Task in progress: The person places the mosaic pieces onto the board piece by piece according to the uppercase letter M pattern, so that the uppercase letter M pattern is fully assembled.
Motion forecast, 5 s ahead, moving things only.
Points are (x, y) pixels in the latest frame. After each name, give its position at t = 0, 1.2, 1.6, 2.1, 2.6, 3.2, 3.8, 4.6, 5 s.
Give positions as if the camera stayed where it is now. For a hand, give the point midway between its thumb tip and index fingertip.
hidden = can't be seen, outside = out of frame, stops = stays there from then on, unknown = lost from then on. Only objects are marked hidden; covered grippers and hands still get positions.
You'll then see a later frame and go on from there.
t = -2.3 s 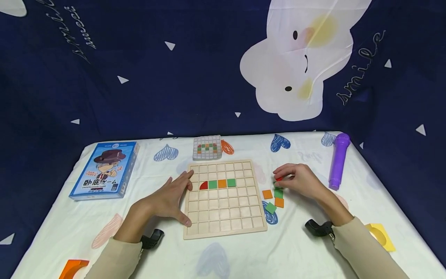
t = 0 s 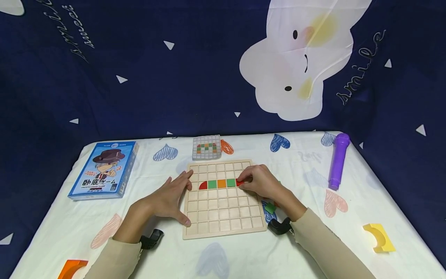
green square tile: (277, 185) (277, 185) (277, 185) (277, 185) (277, 185) (277, 186) (277, 186) (276, 184) (267, 183)
right hand: (233, 185) (233, 187) (237, 183) (260, 184) (272, 186) (272, 188) (272, 187) (271, 186) (263, 184)

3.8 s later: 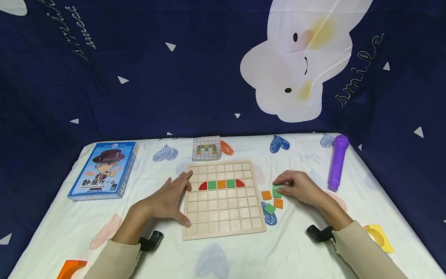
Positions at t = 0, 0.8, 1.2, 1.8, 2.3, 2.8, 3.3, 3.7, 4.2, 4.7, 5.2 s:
green square tile: (277, 187) (275, 185) (267, 184) (251, 187) (239, 187) (222, 191) (206, 194) (204, 195) stops
right hand: (271, 188) (270, 186) (263, 185) (247, 188) (235, 190) (217, 194) (201, 198) (198, 199) stops

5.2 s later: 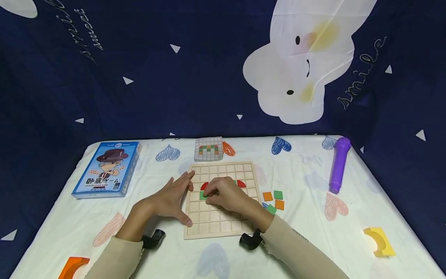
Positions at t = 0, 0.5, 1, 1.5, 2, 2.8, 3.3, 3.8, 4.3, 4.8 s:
orange square tile: (268, 196) (268, 196) (268, 196) (268, 196) (269, 200) (269, 200) (260, 192) (240, 199) (219, 203) (209, 205)
right hand: (199, 200) (222, 199) (254, 200) (263, 202) (264, 203) (264, 201) (256, 194) (236, 202) (214, 205) (204, 208)

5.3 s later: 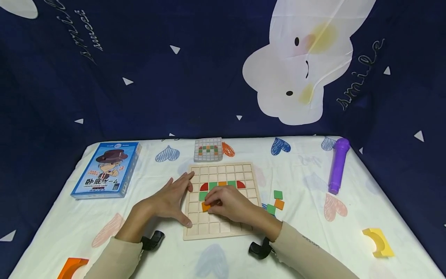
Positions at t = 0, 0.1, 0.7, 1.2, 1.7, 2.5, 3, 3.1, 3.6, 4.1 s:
right hand: (201, 210) (200, 210) (198, 210) (198, 211) (198, 212) (220, 204) (258, 205) (265, 205) (275, 203) (274, 204)

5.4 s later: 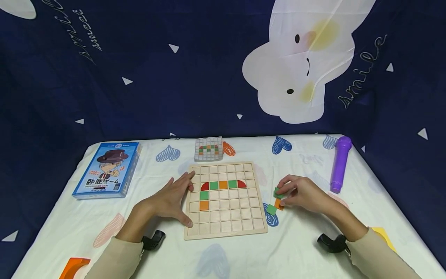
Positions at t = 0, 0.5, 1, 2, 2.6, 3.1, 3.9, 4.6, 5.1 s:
green square tile: (278, 193) (277, 188) (264, 188) (231, 192) (226, 195) stops
right hand: (274, 201) (272, 192) (260, 190) (227, 195) (221, 198) (220, 198) (219, 199) (227, 195) (251, 196)

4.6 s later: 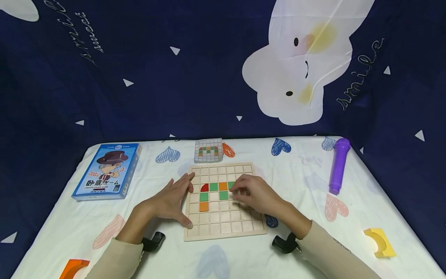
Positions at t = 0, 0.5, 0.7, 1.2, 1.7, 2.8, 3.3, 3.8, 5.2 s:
green square tile: (271, 211) (271, 211) (271, 211) (271, 211) (271, 211) (271, 208) (271, 203) (261, 199) (244, 194)
right hand: (227, 196) (251, 197) (258, 197) (264, 208) (265, 214) (265, 212) (264, 208) (256, 202) (240, 196)

